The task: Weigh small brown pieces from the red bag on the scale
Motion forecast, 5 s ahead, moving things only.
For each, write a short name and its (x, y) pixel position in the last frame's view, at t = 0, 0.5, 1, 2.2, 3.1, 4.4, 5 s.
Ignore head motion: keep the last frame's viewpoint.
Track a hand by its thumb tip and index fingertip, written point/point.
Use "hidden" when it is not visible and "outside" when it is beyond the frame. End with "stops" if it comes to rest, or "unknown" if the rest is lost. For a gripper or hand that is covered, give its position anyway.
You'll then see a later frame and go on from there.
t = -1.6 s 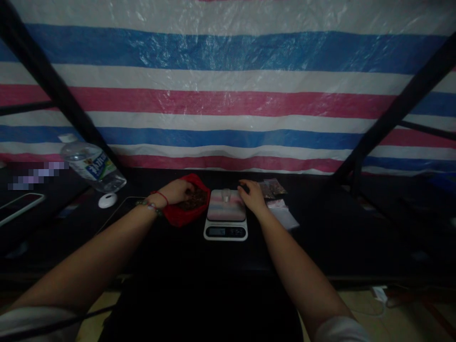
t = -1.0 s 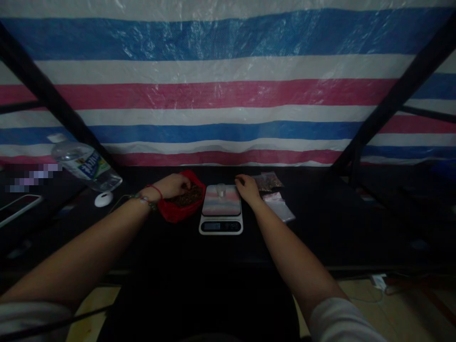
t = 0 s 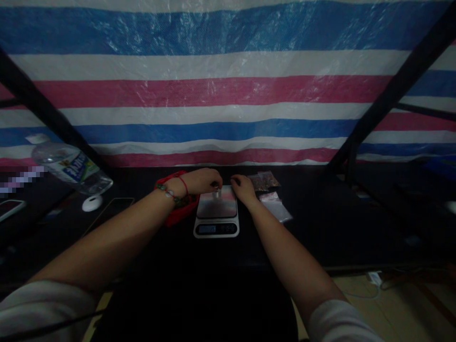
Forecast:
pinch of small brown pieces: (216, 186) (217, 195) stops
left hand: (217, 189)/(222, 192) (218, 183)/(223, 188) (201, 191)/(196, 196) (200, 194)/(199, 201) (188, 186)/(188, 188) (190, 204)/(192, 191) (181, 203)/(186, 189)

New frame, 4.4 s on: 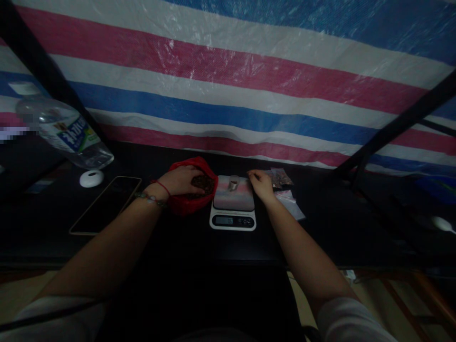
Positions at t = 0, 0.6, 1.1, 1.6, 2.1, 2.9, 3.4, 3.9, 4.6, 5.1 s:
pinch of small brown pieces: hidden hidden hidden hidden hidden (194, 179) (193, 178) (192, 175) (236, 177) (235, 177)
left hand: (204, 191)/(205, 178) (195, 189)/(198, 175) (195, 190)/(198, 176) (201, 192)/(201, 179) (204, 191)/(202, 181) (198, 186)/(200, 184) (195, 183)/(198, 183) (193, 180)/(194, 183) (239, 179)/(239, 183) (237, 180)/(239, 184)

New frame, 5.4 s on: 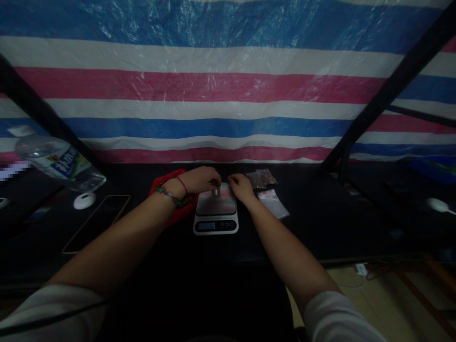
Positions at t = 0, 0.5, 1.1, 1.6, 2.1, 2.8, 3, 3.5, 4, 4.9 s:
left hand: (217, 188)/(220, 189) (216, 181)/(224, 183) (209, 188)/(212, 187) (214, 181)/(219, 183) (210, 185)/(215, 185) (207, 188)/(207, 190) (208, 196)/(209, 197) (210, 185)/(210, 184) (208, 177)/(208, 175) (179, 197)/(181, 195)

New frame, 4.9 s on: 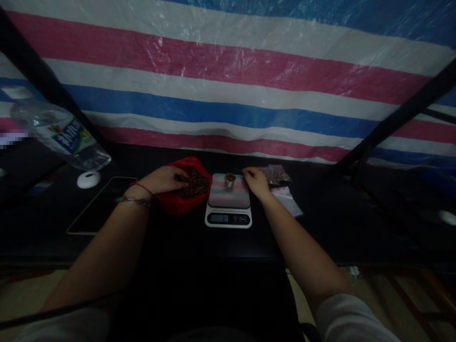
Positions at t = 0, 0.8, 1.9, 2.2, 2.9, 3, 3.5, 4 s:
left hand: (190, 185)/(191, 183) (193, 181)/(194, 179) (201, 186)/(204, 181) (201, 185)/(203, 179) (204, 191)/(207, 180) (205, 191)/(208, 180) (203, 186)/(208, 183) (197, 190)/(202, 182)

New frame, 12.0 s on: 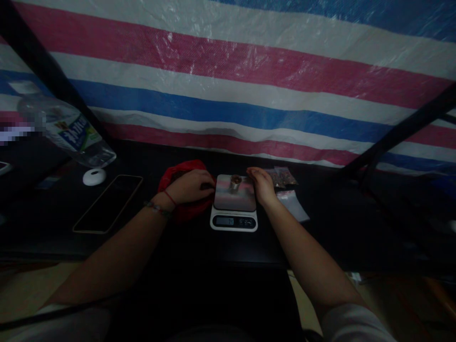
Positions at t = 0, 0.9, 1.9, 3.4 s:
left hand: (213, 190)/(214, 189) (205, 194)/(208, 186) (201, 187)/(204, 190) (238, 173)/(246, 168)

